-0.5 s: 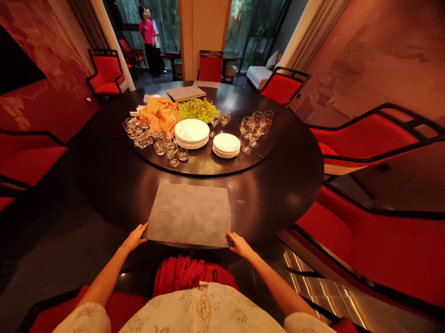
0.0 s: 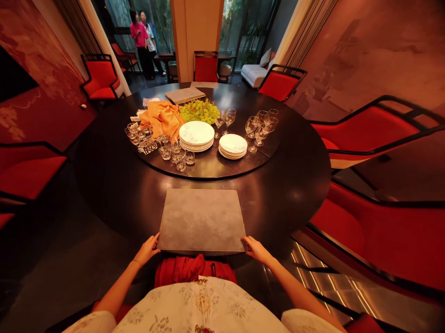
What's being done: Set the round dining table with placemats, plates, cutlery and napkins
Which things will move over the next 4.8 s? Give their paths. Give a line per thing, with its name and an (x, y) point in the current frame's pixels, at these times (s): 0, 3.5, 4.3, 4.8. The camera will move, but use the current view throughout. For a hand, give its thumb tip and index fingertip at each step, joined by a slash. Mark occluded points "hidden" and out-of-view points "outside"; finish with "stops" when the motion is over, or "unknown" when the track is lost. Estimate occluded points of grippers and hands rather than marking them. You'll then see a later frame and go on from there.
right hand: (249, 253)/(241, 242) (150, 88)/(153, 90) (189, 82)/(190, 85) (199, 83)/(198, 85)

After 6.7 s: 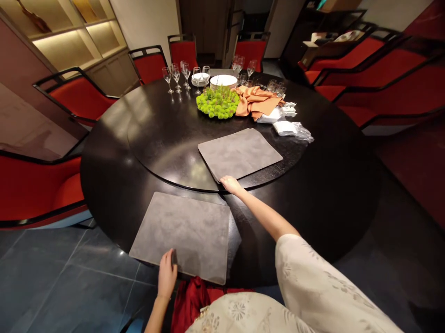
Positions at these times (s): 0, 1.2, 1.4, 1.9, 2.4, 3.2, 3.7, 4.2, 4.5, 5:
gray rectangular placemat: (240, 154) (265, 230) (293, 226) (301, 225) (305, 226) (315, 230) stops
gray rectangular placemat: hidden (243, 156) (243, 156) (243, 156) (243, 156) (243, 156) (246, 155) (268, 158) (281, 160) (330, 174)
left hand: (172, 264)/(173, 249) (249, 264)/(240, 257) (272, 255)/(261, 247) (294, 285)/(278, 263) (293, 288)/(283, 265) (283, 259)/(277, 263) (275, 259)/(274, 261) (293, 279)/(286, 295) (291, 279)/(281, 292) (354, 231)/(338, 230)
right hand: (223, 183)/(222, 184) (309, 220)/(312, 224) (339, 221)/(348, 226) (347, 222)/(343, 222) (364, 243)/(345, 219) (294, 166)/(291, 163) (274, 159)/(275, 157) unknown

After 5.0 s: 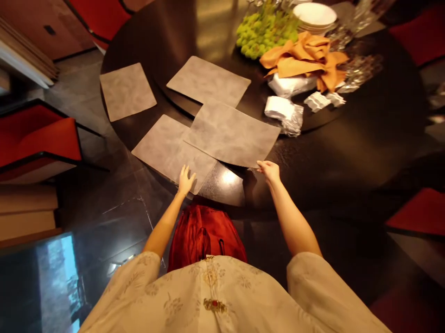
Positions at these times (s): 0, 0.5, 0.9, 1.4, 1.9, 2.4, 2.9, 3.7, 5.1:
gray rectangular placemat: (232, 134) (276, 169) (298, 181) (298, 181) (297, 182) (294, 184) (291, 183) (296, 189) (296, 189)
gray rectangular placemat: (209, 83) (209, 83) (209, 83) (209, 83) (209, 83) (209, 83) (209, 83) (209, 83) (256, 110)
dark round lazy Susan turntable: (261, 60) (261, 60) (261, 60) (261, 60) (261, 60) (261, 60) (261, 60) (271, 60) hidden
left hand: (195, 174)/(189, 165) (227, 185)/(222, 180) (269, 215)/(259, 197) (266, 217)/(259, 199) (263, 216)/(259, 199) (257, 217)/(256, 199) (255, 216)/(255, 199) (264, 207)/(257, 192) (316, 118)/(311, 121)
right hand: (257, 162)/(261, 166) (321, 195)/(319, 197) (348, 197)/(346, 196) (345, 210)/(342, 195) (351, 209)/(344, 197) (350, 209)/(339, 200) (352, 209)/(343, 201) (321, 128)/(322, 129) unknown

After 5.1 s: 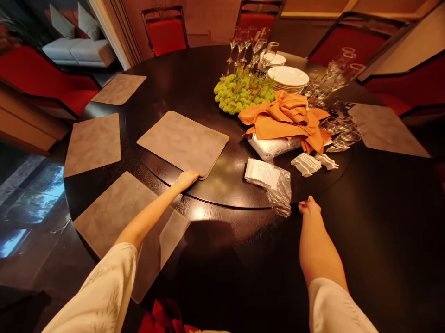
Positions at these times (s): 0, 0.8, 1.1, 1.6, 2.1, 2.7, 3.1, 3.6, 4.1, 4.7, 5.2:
gray rectangular placemat: (182, 143) (243, 237) (269, 263) (281, 278) (275, 284) (276, 279) (281, 287) (286, 296) stops
gray rectangular placemat: hidden (199, 152) (199, 152) (199, 152) (199, 152) (199, 152) (199, 152) (204, 152) (208, 151) (307, 283) (391, 251)
left hand: (198, 177)/(198, 178) (234, 311)/(230, 283) outside/(223, 299) outside/(224, 316) outside/(215, 316) outside/(220, 319) outside/(219, 330) outside (215, 327)/(210, 322) (245, 296)/(249, 296) (396, 312)/(384, 305)

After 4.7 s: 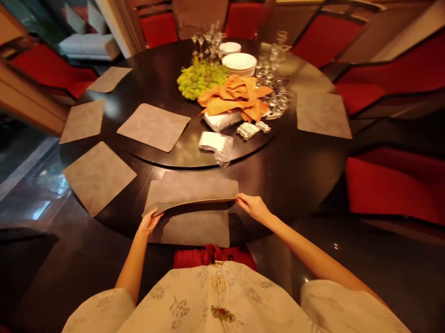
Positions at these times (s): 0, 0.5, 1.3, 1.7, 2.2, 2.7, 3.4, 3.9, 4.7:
gray rectangular placemat: (193, 203) (274, 197) (290, 183) (298, 187) (295, 187) (298, 185) (304, 184) (312, 180) (312, 180)
dark round lazy Susan turntable: (202, 102) (202, 102) (202, 102) (202, 102) (202, 102) (202, 102) (202, 102) (209, 100) (219, 97)
left hand: (157, 209)/(159, 209) (257, 231)/(253, 228) (289, 225)/(282, 225) (299, 235)/(281, 225) (289, 238)/(277, 224) (292, 236)/(278, 223) (296, 236)/(281, 218) (301, 192)/(289, 191) (365, 136)/(338, 134)
right hand: (240, 201)/(236, 201) (339, 205)/(334, 205) (327, 176)/(326, 173) (344, 190)/(330, 176) (344, 186)/(328, 174) (347, 184)/(330, 172) (326, 164)/(326, 166) unknown

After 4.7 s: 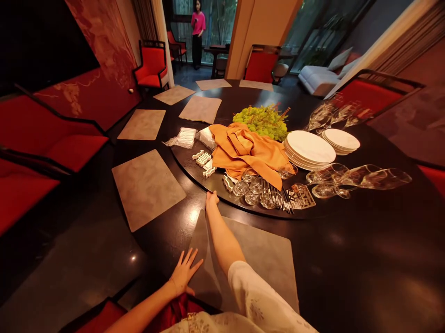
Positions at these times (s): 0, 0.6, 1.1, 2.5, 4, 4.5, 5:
gray rectangular placemat: (200, 108) (200, 108) (200, 108) (200, 108) (200, 108) (318, 182) (328, 181)
dark round lazy Susan turntable: (257, 143) (272, 145) (293, 151) (293, 143) (310, 136) (320, 136) (331, 135)
left hand: (194, 300)/(204, 260) (198, 304)/(202, 273) (211, 280)/(203, 265) (348, 274)/(335, 261) (349, 214)/(340, 203) unknown
right hand: (216, 192)/(213, 192) (245, 203)/(243, 204) (280, 214)/(281, 219) (354, 197)/(353, 198) (375, 164)/(372, 162) (337, 202)/(327, 196) (349, 191)/(343, 190)

